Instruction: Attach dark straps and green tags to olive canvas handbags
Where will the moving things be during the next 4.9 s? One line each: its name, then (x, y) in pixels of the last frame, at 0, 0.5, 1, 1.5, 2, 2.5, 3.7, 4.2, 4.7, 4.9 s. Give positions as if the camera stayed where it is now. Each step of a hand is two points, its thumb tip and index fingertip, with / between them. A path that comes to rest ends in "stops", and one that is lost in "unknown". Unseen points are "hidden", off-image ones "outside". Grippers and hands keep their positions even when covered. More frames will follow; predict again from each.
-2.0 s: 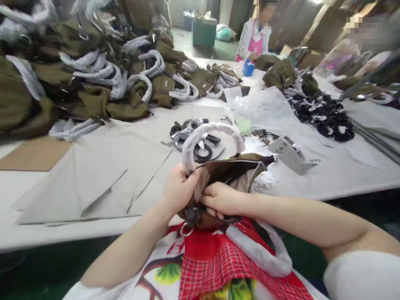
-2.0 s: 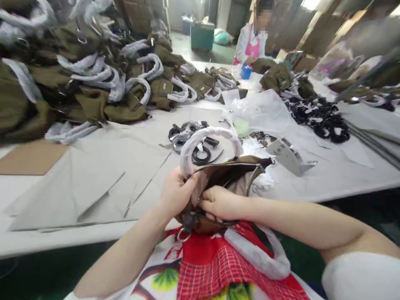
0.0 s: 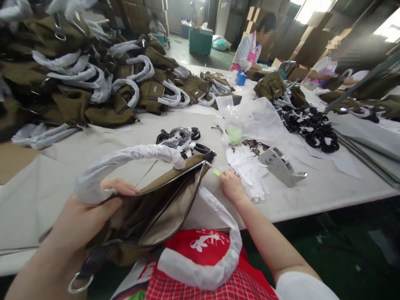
olive canvas handbag: (150, 212) (166, 209) (165, 212) (165, 210) (164, 204) (160, 208) (174, 225) (169, 226) (167, 222) (168, 221)
left hand: (126, 194)/(132, 196) (140, 195)/(150, 191) (142, 196)/(156, 189) (144, 195)/(153, 188) (147, 195)/(153, 188) (155, 236)/(170, 208) (156, 233)/(166, 230) (180, 196)/(178, 208) (178, 203)/(173, 215) (178, 203)/(176, 214)
right hand: (222, 179)/(221, 180) (211, 173)/(204, 173) (164, 195)/(163, 196) (171, 193)/(172, 193) (145, 221)/(151, 220) (148, 217)/(151, 227) (172, 195)/(177, 201) (197, 173)/(194, 171) (206, 167)/(206, 166) (208, 166)/(207, 167)

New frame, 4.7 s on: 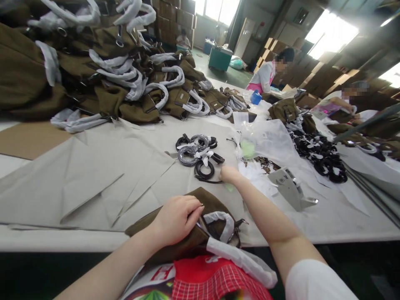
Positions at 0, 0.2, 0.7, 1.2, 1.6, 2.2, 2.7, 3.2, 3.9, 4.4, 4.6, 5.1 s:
olive canvas handbag: (191, 225) (192, 224) (190, 228) (187, 229) (186, 228) (187, 228) (187, 230) (186, 233) (190, 222) (203, 220) (203, 222) (201, 223)
coiled dark strap: (204, 170) (204, 170) (204, 170) (204, 170) (204, 170) (204, 170) (204, 170) (204, 170) (204, 170) (205, 172) (199, 178) (186, 177)
thin tag string: hidden (222, 175) (210, 184) (206, 222) (205, 221) (204, 220) (204, 220) (198, 220) (200, 211) (207, 202) (203, 206) (204, 205)
left hand: (202, 208)/(195, 219) (203, 208)/(198, 219) (201, 208)/(200, 216) (198, 208)/(200, 217) (198, 208)/(198, 219) (198, 206)/(198, 217) (198, 208)/(199, 219) (193, 220)/(200, 223) (200, 173)/(206, 175) (202, 183)/(202, 180) (193, 184)/(195, 188) (186, 176)/(187, 169)
right hand: (220, 177)/(220, 176) (224, 177)/(222, 177) (218, 188)/(212, 188) (217, 226)/(219, 235) (217, 226)/(220, 235) (218, 227)/(220, 236) (217, 227)/(220, 237) (202, 228)/(205, 236) (203, 208)/(197, 219) (208, 214)/(203, 224) (205, 218)/(199, 230) (206, 217)/(202, 229)

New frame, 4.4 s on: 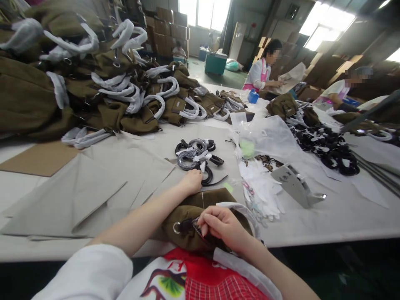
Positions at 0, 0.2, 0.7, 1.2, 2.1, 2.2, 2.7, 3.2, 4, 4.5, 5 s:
coiled dark strap: (205, 175) (199, 181) (187, 182) (190, 182) (189, 194) (189, 198) (188, 210) (186, 209) (178, 191) (185, 200) (188, 202)
left hand: (202, 186)/(203, 183) (193, 188)/(196, 191) (186, 180)/(186, 173) (184, 186)/(184, 183) (181, 199)/(185, 192) (183, 204)/(186, 198) (194, 211)/(194, 198) (177, 226)/(191, 215) (188, 211)/(204, 194) (189, 218)/(202, 209) (191, 227)/(203, 212)
right hand: (202, 215)/(200, 226) (199, 220)/(196, 232) (200, 219)/(198, 231) (204, 209)/(203, 221) (202, 202)/(197, 203) (200, 203)/(198, 210) (191, 223)/(196, 238) (195, 228)/(201, 240) (201, 219)/(209, 233) (204, 210)/(207, 222) (206, 201)/(210, 216)

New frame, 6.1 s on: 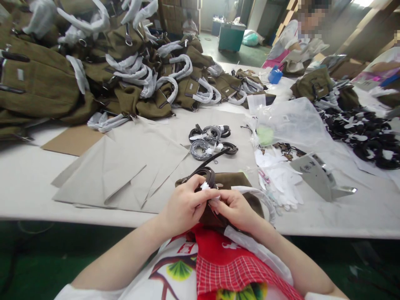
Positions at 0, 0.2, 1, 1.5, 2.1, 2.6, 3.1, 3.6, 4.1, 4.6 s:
coiled dark strap: (204, 179) (194, 177) (197, 178) (201, 168) (206, 175) (188, 176) (190, 189) (187, 181) (179, 165) (194, 167)
left hand: (203, 197)/(218, 193) (201, 193)/(217, 185) (205, 187)/(215, 180) (190, 151)/(197, 150) (197, 161)/(204, 161) (178, 155)/(192, 158) (186, 177)/(197, 179) (181, 168)/(191, 165) (162, 152)/(176, 150) (196, 177)/(197, 149)
right hand: (211, 201)/(212, 210) (215, 201)/(223, 213) (214, 198)/(222, 213) (218, 189)/(211, 194) (223, 187)/(218, 196) (232, 176)/(225, 176) (225, 184)/(212, 178) (218, 189)/(211, 190) (209, 196)/(208, 200) (210, 194)/(208, 203)

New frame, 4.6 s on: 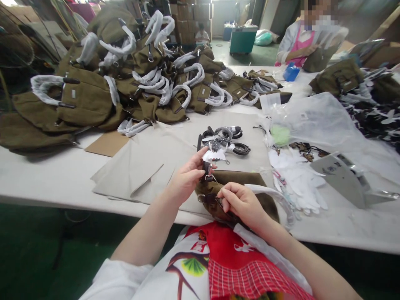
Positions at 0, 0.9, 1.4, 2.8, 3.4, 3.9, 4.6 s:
coiled dark strap: (206, 164) (213, 162) (207, 161) (217, 164) (230, 184) (212, 171) (215, 174)
thin tag string: (217, 190) (219, 186) (219, 187) hidden hidden (226, 191) (228, 188)
left hand: (208, 173)/(209, 148) (218, 176)/(212, 148) (211, 167)/(205, 144) (220, 186)/(211, 165) (224, 206)/(224, 199) (212, 177)/(202, 167) (224, 188)/(227, 193)
right hand: (221, 189)/(219, 198) (221, 189)/(218, 197) (224, 189)/(220, 196) (226, 184)/(225, 181) (225, 190)/(223, 196) (229, 188)/(227, 193) (232, 186)/(231, 191)

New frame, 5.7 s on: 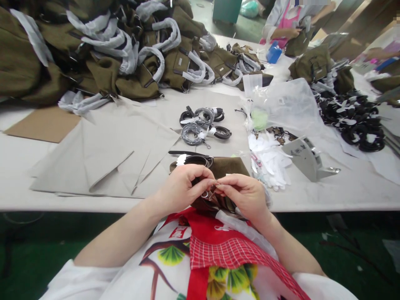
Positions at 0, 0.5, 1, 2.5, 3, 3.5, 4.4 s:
olive canvas handbag: (219, 182) (218, 182) (220, 183) (193, 182) hidden hidden (197, 179)
thin dark leather pull strip: hidden hidden hidden hidden hidden (275, 128) (255, 163)
left hand: (213, 180)/(213, 187) (214, 180)/(213, 186) (212, 179)/(210, 185) (195, 153)/(185, 157) unknown
right hand: (219, 185)/(216, 185) (219, 185)/(214, 185) (219, 185)/(213, 181) (223, 171)/(226, 156) (266, 132)/(267, 133) (276, 124)/(279, 124) (302, 155)/(295, 146)

